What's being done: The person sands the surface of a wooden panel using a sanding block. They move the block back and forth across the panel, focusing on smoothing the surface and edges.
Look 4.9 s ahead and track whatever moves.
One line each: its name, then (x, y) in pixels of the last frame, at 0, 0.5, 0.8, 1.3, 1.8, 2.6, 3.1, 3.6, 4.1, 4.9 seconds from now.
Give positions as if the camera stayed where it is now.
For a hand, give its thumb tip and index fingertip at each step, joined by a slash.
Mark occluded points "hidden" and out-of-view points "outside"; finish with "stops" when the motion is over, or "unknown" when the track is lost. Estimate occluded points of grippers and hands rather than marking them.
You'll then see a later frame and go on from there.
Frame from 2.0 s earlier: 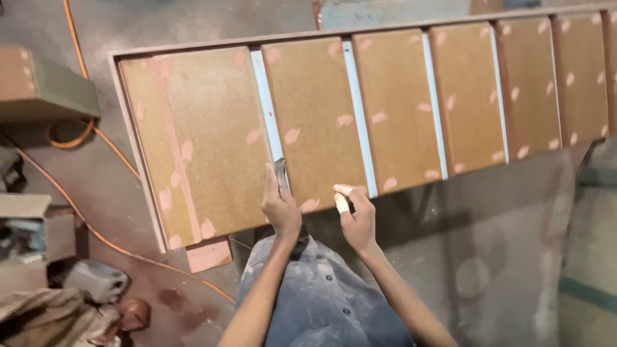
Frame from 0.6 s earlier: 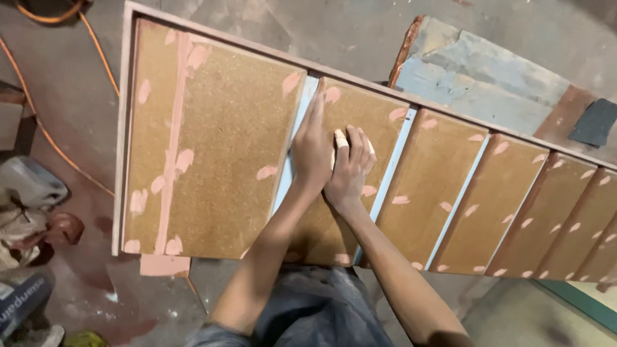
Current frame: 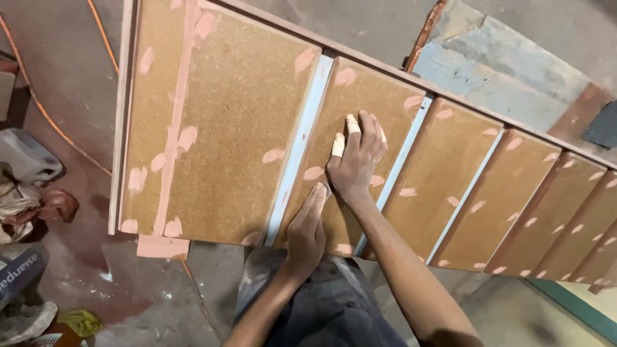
small grey sanding block: (326, 191) (287, 215) (302, 159) (296, 196) (240, 279) hidden hidden hidden (301, 218) (237, 242)
left hand: (312, 207)/(318, 187) (280, 229)/(282, 207) (299, 183)/(296, 159) (292, 217)/(290, 197) (236, 291)/(237, 279) (309, 307)/(300, 285) unknown
right hand: (339, 135)/(349, 116) (330, 136)/(340, 117) (327, 138)/(336, 121) (335, 133)/(342, 115) (328, 155)/(332, 137) (355, 259)/(342, 239) (419, 302)/(408, 280) (359, 315)/(352, 295) (303, 243)/(276, 219) (245, 271)/(212, 252)

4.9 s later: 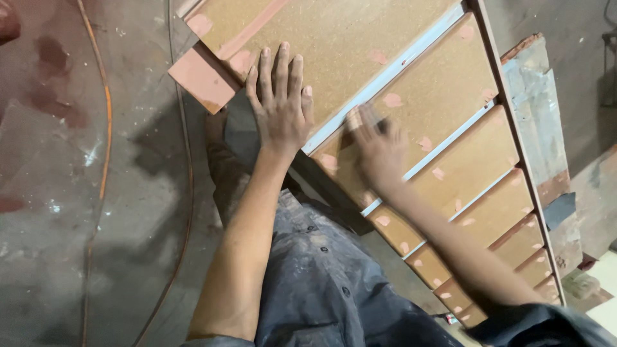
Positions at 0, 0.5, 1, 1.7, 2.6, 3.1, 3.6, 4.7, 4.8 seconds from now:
small grey sanding block: (376, 123) (324, 153) (340, 146) (395, 110) (449, 30) (458, 14) (459, 26) (400, 56) outside
left hand: (304, 89)/(297, 57) (305, 91)/(300, 58) (311, 90)/(303, 58) (348, 105)/(341, 69) (380, 99)/(391, 54) (379, 103)/(392, 58) (379, 106)/(397, 59) (373, 107)/(369, 68) (368, 106)/(362, 72)
right hand: (355, 154)/(341, 124) (334, 169)/(321, 153) (342, 162)/(327, 139) (389, 125)/(378, 99) (452, 44)/(440, 12) (456, 43)/(443, 14) (459, 50)/(449, 14) (393, 82)/(381, 54) (408, 67)/(398, 37)

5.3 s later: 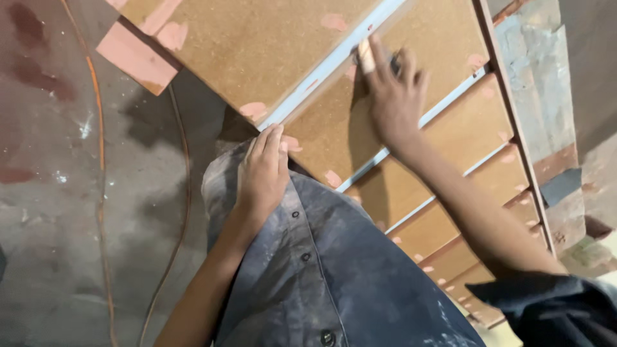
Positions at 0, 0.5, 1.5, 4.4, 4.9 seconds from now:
small grey sanding block: (388, 63) (356, 102) (328, 125) (395, 114) (375, 45)
left hand: (285, 145)/(284, 128) (265, 145)/(251, 119) (271, 149)/(257, 125) unknown
right hand: (370, 101)/(356, 64) (343, 127)/(328, 94) (317, 140)/(303, 112) (399, 119)/(399, 102) (350, 71)/(341, 55)

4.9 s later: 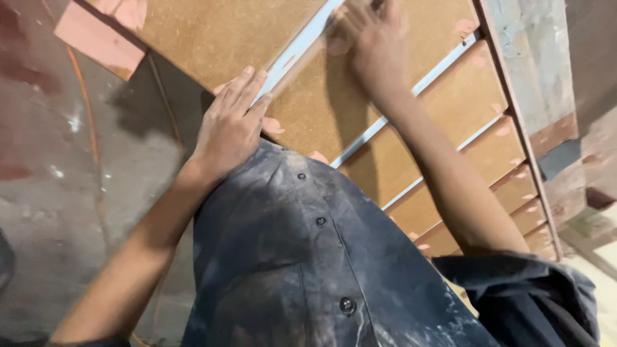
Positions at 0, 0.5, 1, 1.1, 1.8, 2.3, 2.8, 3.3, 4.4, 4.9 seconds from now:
small grey sanding block: (374, 7) hidden hidden hidden hidden hidden (350, 99) (392, 86) outside outside
left hand: (259, 115)/(266, 94) (225, 94)/(231, 77) (250, 112)/(247, 90) (257, 112)/(250, 87) (239, 104)/(235, 82) (225, 101)/(221, 79) (254, 109)/(261, 80) (367, 116)/(363, 86) outside outside
right hand: (346, 44)/(333, 25) (337, 62)/(324, 50) (371, 47)/(349, 29) (378, 36)/(358, 20) (335, 72)/(315, 34) (341, 53)/(327, 28) (353, 114)/(345, 83) (387, 103)/(407, 81) outside outside

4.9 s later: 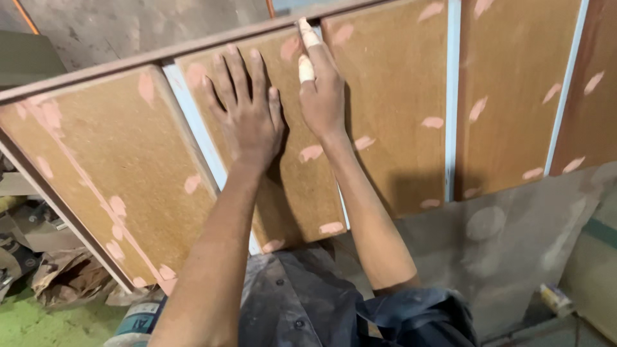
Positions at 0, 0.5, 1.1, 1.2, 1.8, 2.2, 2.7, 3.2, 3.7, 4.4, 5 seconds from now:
small grey sanding block: (314, 102) (319, 124) (366, 235) (355, 214) (318, 85) (313, 68) (345, 127) (355, 153) (342, 108) (322, 40) (304, 47)
left hand: (272, 88)/(254, 52) (269, 90)/(251, 56) (273, 91)/(256, 64) (274, 90)/(255, 60) (271, 81)/(254, 45) (272, 79)/(254, 42) stops
right hand: (310, 73)/(308, 36) (322, 146)/(320, 116) (378, 256)/(375, 232) (364, 229)/(356, 206) (343, 84)/(341, 81) (335, 62)/(332, 53) (342, 110)/(344, 113) (344, 137)/(355, 140) (308, 54)/(305, 26) (325, 40)/(323, 20) (309, 34)/(303, 11)

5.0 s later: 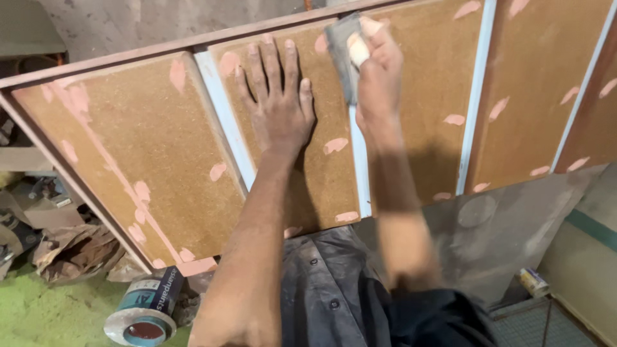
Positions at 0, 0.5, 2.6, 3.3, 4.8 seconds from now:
small grey sanding block: (343, 54) hidden (409, 212) (401, 181) (381, 72)
left hand: (303, 79)/(288, 42) (303, 77)/(289, 41) (394, 224)/(416, 208) (386, 195)/(415, 181) (354, 81)/(394, 69)
right hand: (350, 41)/(346, 19) (337, 80)/(343, 35) unknown

